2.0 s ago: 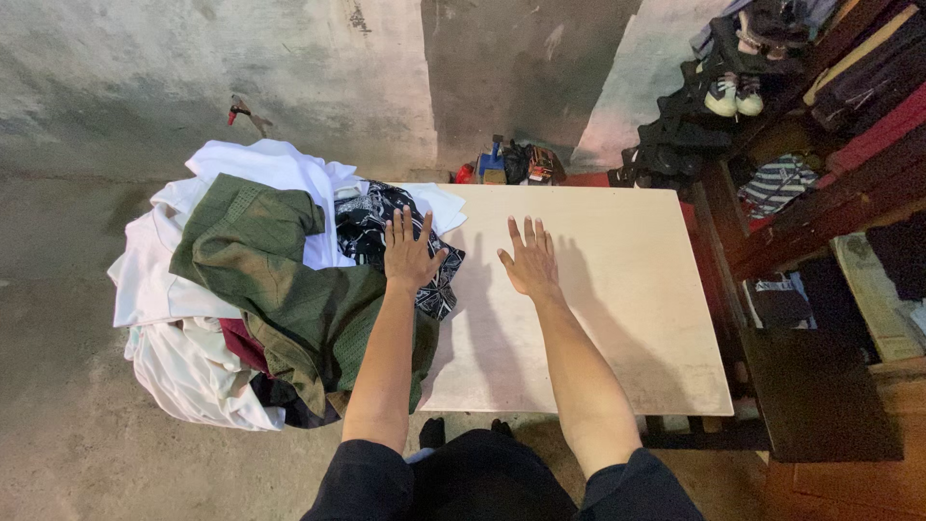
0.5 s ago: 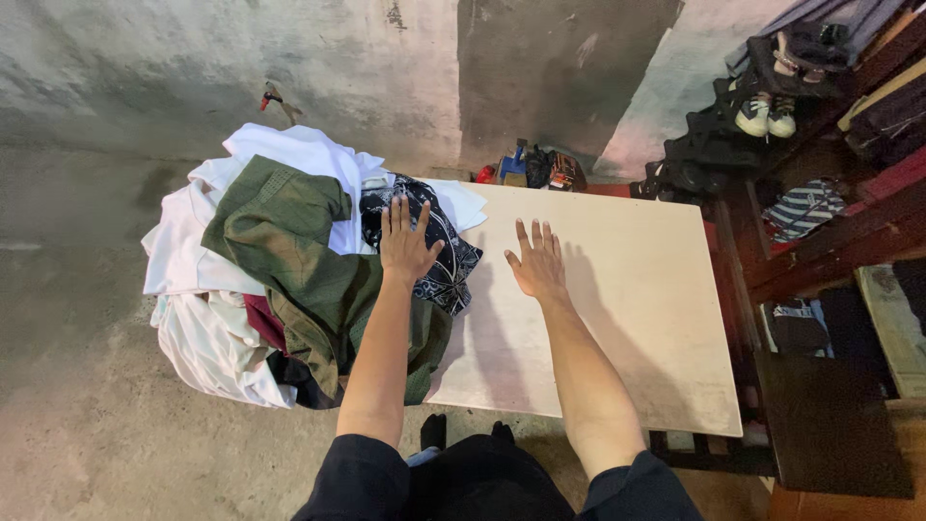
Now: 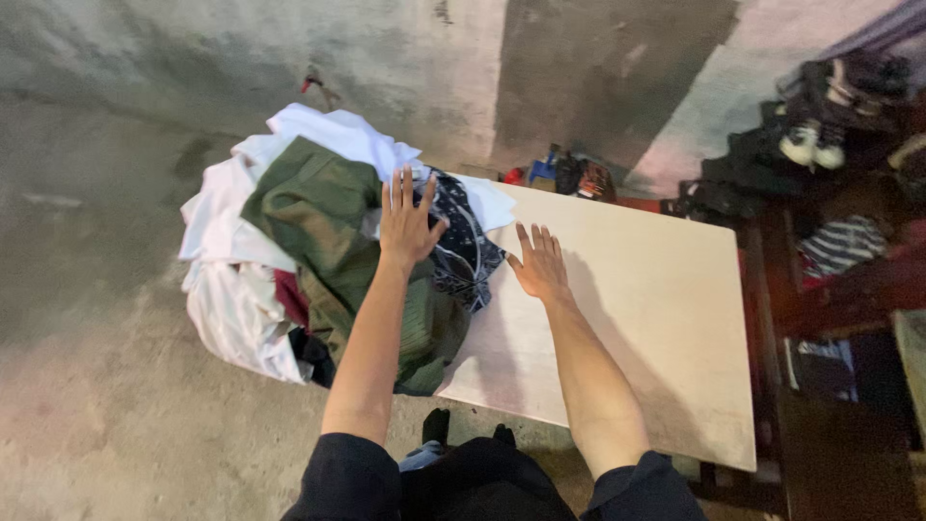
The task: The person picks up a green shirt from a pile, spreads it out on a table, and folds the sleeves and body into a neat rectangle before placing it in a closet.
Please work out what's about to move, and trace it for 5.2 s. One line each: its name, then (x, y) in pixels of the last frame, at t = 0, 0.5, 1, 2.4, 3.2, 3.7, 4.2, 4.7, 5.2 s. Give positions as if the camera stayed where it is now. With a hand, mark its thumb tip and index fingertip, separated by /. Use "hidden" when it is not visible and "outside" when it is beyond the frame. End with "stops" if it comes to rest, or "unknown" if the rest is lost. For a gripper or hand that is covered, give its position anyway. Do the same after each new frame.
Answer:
dark green shirt: (340, 260) (340, 260) (328, 274) (553, 316) (576, 300) (565, 288) (555, 285) (550, 287) (544, 295)
left hand: (447, 221)/(432, 173) (313, 233)/(292, 189) (286, 234)/(288, 218) (553, 281)/(570, 242) (589, 241)/(590, 217) (569, 187)/(571, 182) (565, 243)/(565, 179) (562, 224)/(563, 217) (555, 235)/(557, 223)
right hand: (508, 256)/(520, 223) (350, 257)/(364, 240) (350, 225)/(350, 206) (557, 302)/(578, 283) (630, 218)/(630, 220) (596, 262)/(607, 254) (602, 232)/(603, 219) (579, 234)/(583, 215) (595, 210)/(594, 185)

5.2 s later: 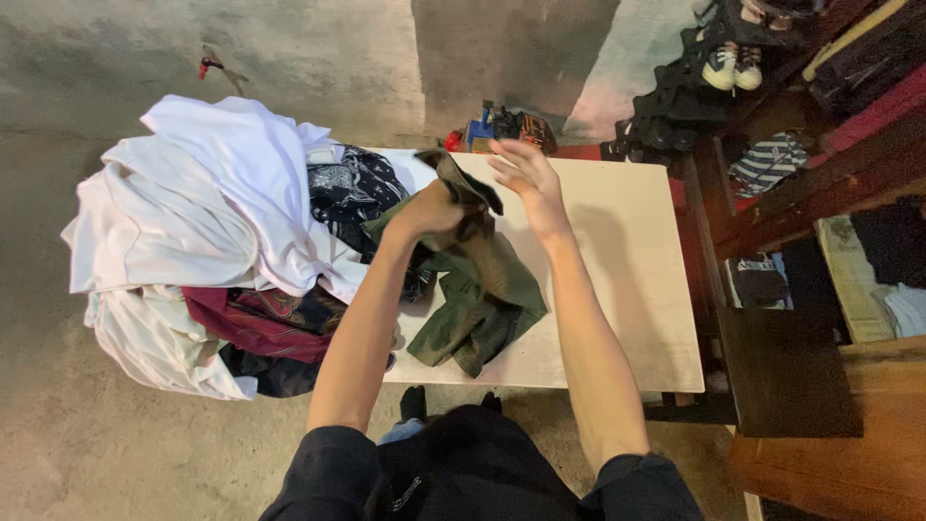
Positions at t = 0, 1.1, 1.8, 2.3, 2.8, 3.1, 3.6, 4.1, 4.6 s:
dark green shirt: (475, 272) (460, 254) (493, 264) (508, 263) (507, 243) (540, 174) (603, 97) (545, 220) (546, 229)
left hand: (474, 208)/(475, 194) (423, 170)/(428, 149) (423, 248)/(411, 230) (398, 228)/(389, 227) (422, 184)/(421, 196) (441, 109)/(443, 102) (451, 93)/(452, 68) (443, 289)/(441, 269) (451, 306)/(455, 292)
right hand: (502, 179)/(496, 151) (493, 238)/(504, 246) (606, 251)/(614, 235) (624, 260)/(631, 240) (624, 216)/(621, 209) (696, 107)/(701, 83) (798, 126)/(810, 84) (662, 280)/(663, 274) (655, 307)/(649, 296)

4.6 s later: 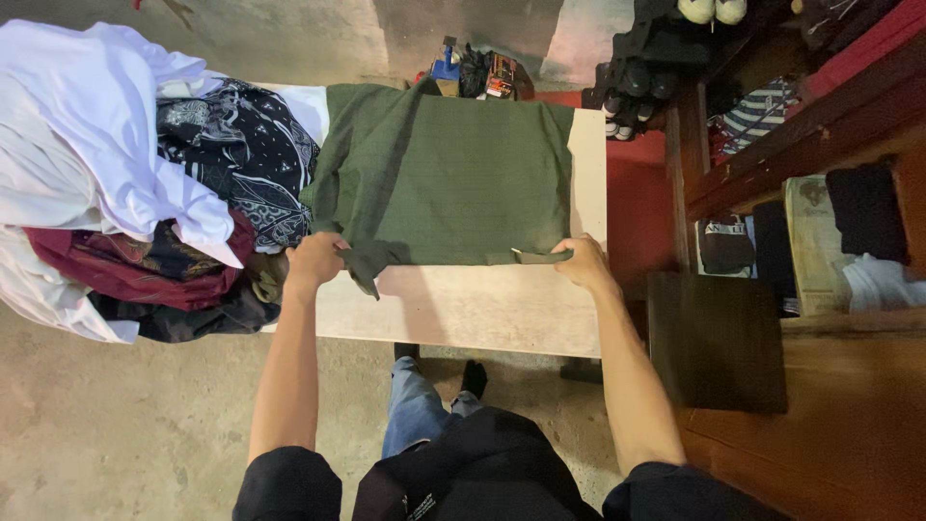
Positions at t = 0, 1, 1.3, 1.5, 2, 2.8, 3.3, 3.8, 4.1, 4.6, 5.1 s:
dark green shirt: (441, 181) (448, 190) (448, 196) (447, 195) (422, 170) (410, 173) (417, 169) (420, 161) stops
left hand: (339, 259)/(346, 245) (419, 255)/(426, 227) (546, 247)/(552, 211) (540, 207)/(546, 199) (423, 131)/(416, 141) (473, 198)/(482, 184) (501, 187)/(501, 164) (522, 163)/(504, 166) (538, 165)/(534, 152) (554, 154)/(536, 132) (547, 160)/(566, 102)
right hand: (559, 269)/(555, 256) (553, 260)/(543, 258) (559, 226)/(562, 210) (595, 221)/(591, 196) (548, 220)/(549, 205) (529, 148)/(529, 152) (557, 140)/(558, 134) (555, 137)/(553, 129) (552, 135)/(550, 125) (567, 151)/(559, 133) (565, 151)/(562, 140)

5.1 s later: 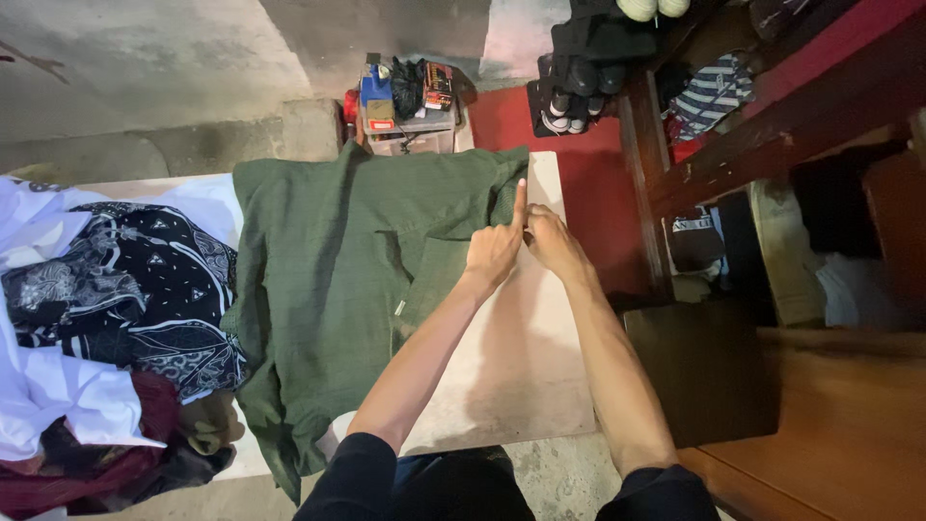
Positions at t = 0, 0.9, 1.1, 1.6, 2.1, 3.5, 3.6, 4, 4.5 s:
dark green shirt: (365, 268) (370, 273) (367, 275) (365, 281) (378, 287) (403, 289) (406, 290) (404, 294) (399, 269)
left hand: (504, 243)/(516, 184) (440, 274)/(420, 262) (435, 265)/(420, 259) (409, 266)/(403, 256) (518, 362)/(514, 347) (556, 383)/(563, 367) (560, 382)/(566, 368) (574, 384)/(580, 367) (430, 378)/(422, 367)
right hand: (523, 233)/(518, 222) (530, 244)/(528, 233) (529, 247)/(529, 235) (528, 249)/(527, 239) (538, 238)/(529, 239) (547, 326)/(563, 323) (551, 327)/(560, 335) (565, 337)/(562, 326) (550, 345)/(579, 325)

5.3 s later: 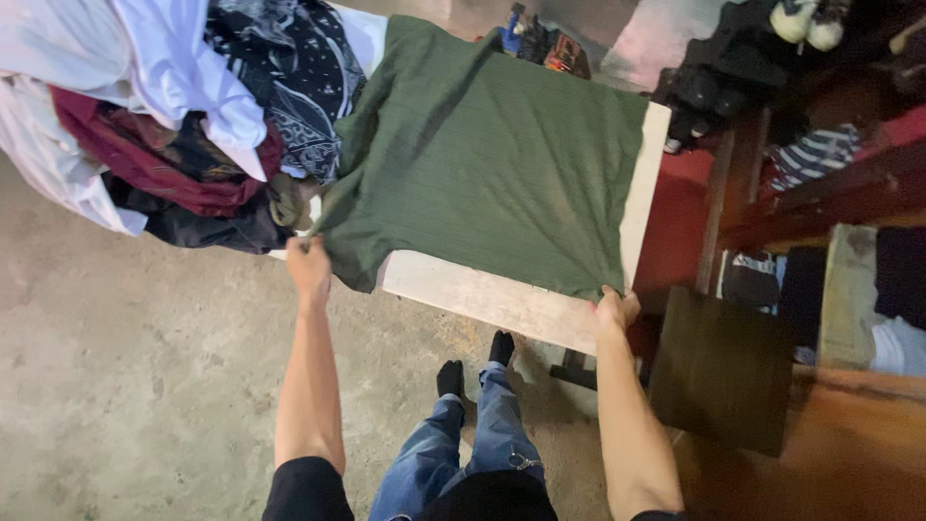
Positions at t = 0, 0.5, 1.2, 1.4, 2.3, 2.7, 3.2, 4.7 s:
left hand: (319, 232)/(314, 239) (305, 244)/(296, 244) (441, 237)/(428, 213) (528, 241)/(522, 214) (626, 223)/(611, 200) (610, 215)/(597, 197) (621, 215)/(611, 200) (632, 274)/(605, 258)
right hand: (605, 287)/(617, 286) (604, 299)/(614, 297) (604, 284)/(604, 290) (609, 271)/(616, 272) (623, 198)/(621, 197) (611, 197)/(611, 195) (612, 202)/(608, 199) (641, 227)/(633, 238)

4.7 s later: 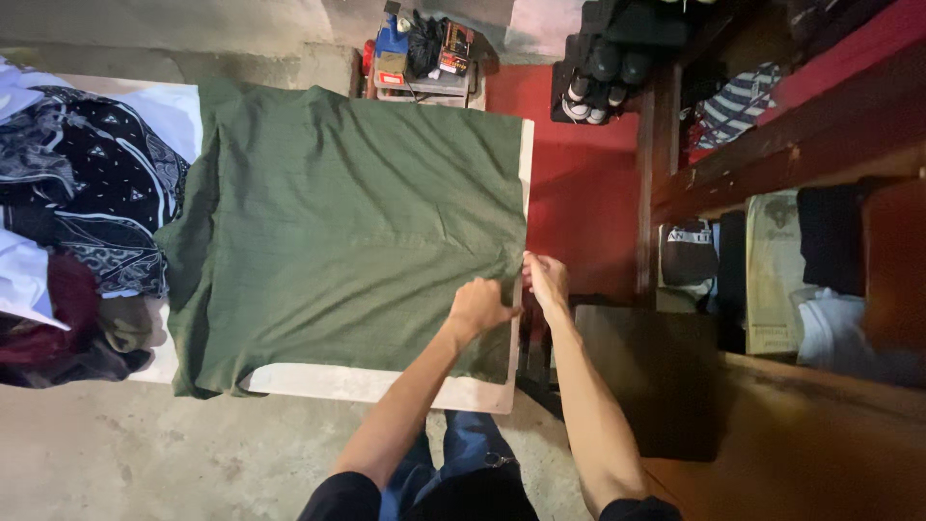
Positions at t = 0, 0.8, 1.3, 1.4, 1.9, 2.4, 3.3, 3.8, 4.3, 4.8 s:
dark green shirt: (350, 239) (349, 241) (352, 239) (349, 241) (346, 240) (353, 229) (349, 217) (363, 214) (315, 231) (328, 218)
left hand: (516, 313)/(490, 298) (516, 302)/(510, 304) (490, 224)/(488, 205) (491, 218)/(485, 194) (490, 209)/(483, 182) (495, 221)/(496, 194) (196, 278)/(175, 276) (227, 232)/(208, 230) (183, 229)/(176, 215) (204, 256)/(177, 243)
right hand: (527, 253)/(524, 264) (514, 278)/(523, 284) (523, 179)/(529, 163) (515, 167)/(523, 151) (503, 145)/(514, 135) (523, 161)/(547, 151) (294, 269)/(294, 262) (244, 281)/(241, 263) (191, 265)/(187, 210) (201, 271)/(196, 255)

